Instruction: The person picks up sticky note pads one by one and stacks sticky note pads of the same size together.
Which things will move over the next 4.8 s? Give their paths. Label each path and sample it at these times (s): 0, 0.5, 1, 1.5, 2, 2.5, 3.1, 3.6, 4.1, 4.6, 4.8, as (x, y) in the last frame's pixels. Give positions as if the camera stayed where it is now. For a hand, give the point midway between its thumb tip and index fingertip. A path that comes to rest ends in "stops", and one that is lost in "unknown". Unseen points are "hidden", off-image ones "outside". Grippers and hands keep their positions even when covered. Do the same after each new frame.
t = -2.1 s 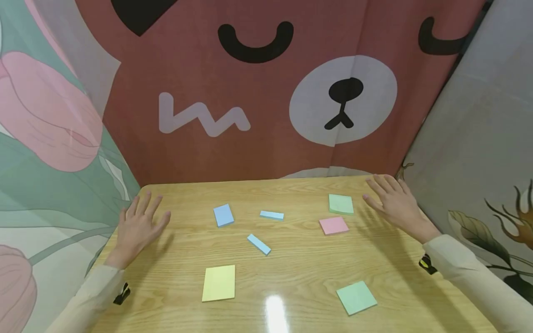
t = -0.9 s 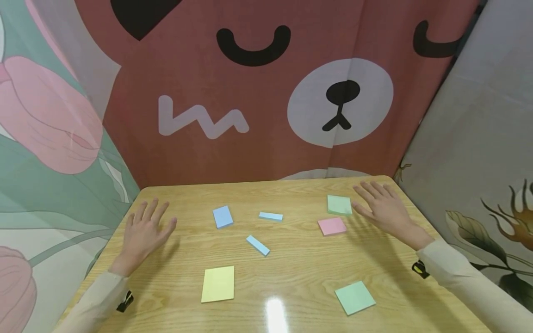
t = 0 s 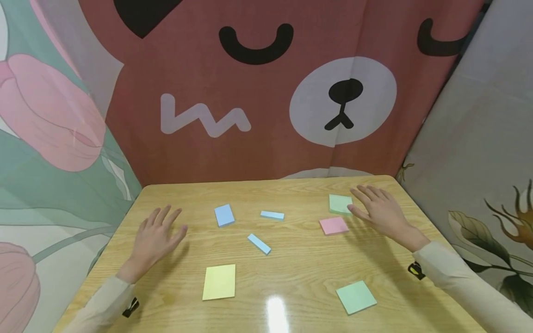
left hand: (184, 220) (190, 224) (199, 230) (202, 232) (204, 236) (207, 239) (208, 242) (211, 246) (215, 252) (221, 259) (223, 261)
right hand: (354, 200) (351, 204) (349, 206) (346, 205) (345, 205) (342, 205) (343, 204) (342, 204) (341, 206) stops

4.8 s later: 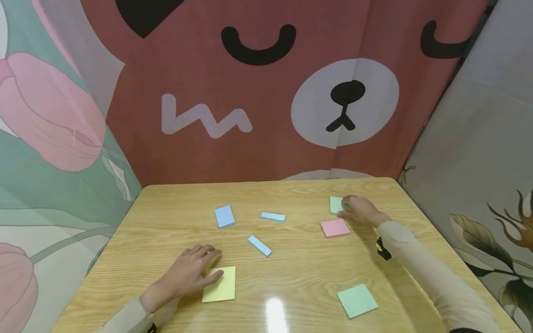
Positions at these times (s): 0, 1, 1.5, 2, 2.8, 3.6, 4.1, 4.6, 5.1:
yellow square sticky note pad: (220, 284) (220, 284) (220, 284) (221, 282) (227, 278) (231, 276) (233, 276) (236, 277) (238, 276)
left hand: (223, 263) (226, 284) (227, 285) (229, 285) (232, 284) (236, 278) (239, 277) (242, 279) (244, 277)

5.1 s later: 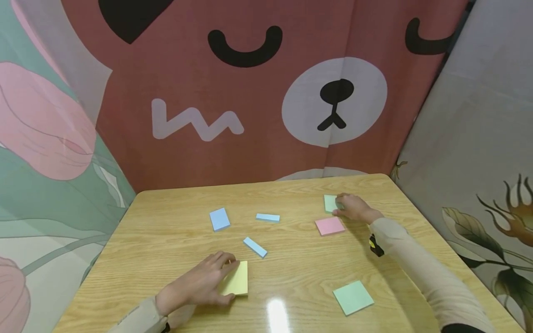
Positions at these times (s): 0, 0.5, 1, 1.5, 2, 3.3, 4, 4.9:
yellow square sticky note pad: (233, 278) (234, 278) (235, 278) (236, 277) (240, 277) (254, 276) (259, 276) (262, 273)
left hand: (239, 279) (239, 279) (241, 279) (243, 279) (246, 279) (261, 276) (266, 276) (269, 274)

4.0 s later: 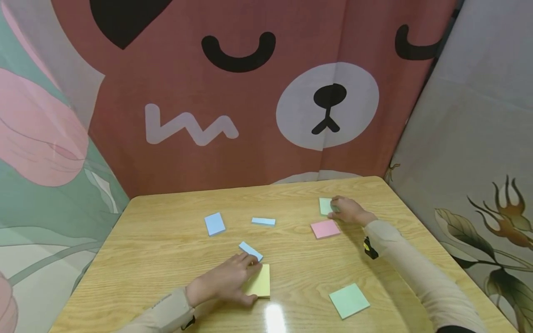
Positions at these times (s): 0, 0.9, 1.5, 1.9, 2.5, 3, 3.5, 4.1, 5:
left hand: (261, 281) (265, 279) (267, 276) (267, 276) (267, 277) (264, 278) (257, 279) (254, 279) (250, 279)

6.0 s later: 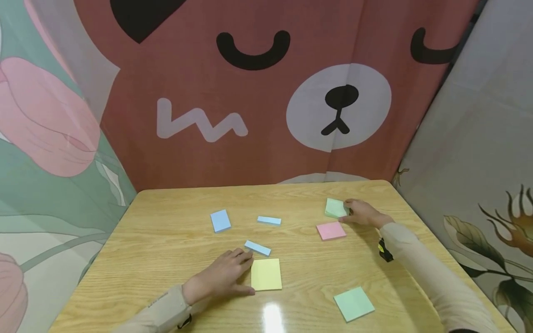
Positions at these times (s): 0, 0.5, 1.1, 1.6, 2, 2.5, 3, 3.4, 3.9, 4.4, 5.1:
right hand: (344, 215) (344, 218) (343, 216) (343, 208) (344, 205) (347, 201) stops

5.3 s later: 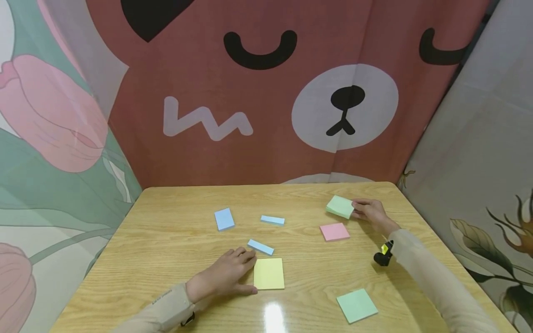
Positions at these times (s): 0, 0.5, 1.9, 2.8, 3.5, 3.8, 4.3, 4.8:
green square sticky note pad: (341, 207) (338, 206) (334, 207) (330, 210) (327, 213) (326, 215) (325, 217) (324, 219)
right hand: (356, 202) (354, 201) (348, 201) (344, 204) (341, 206) (340, 208) (340, 210) (338, 212)

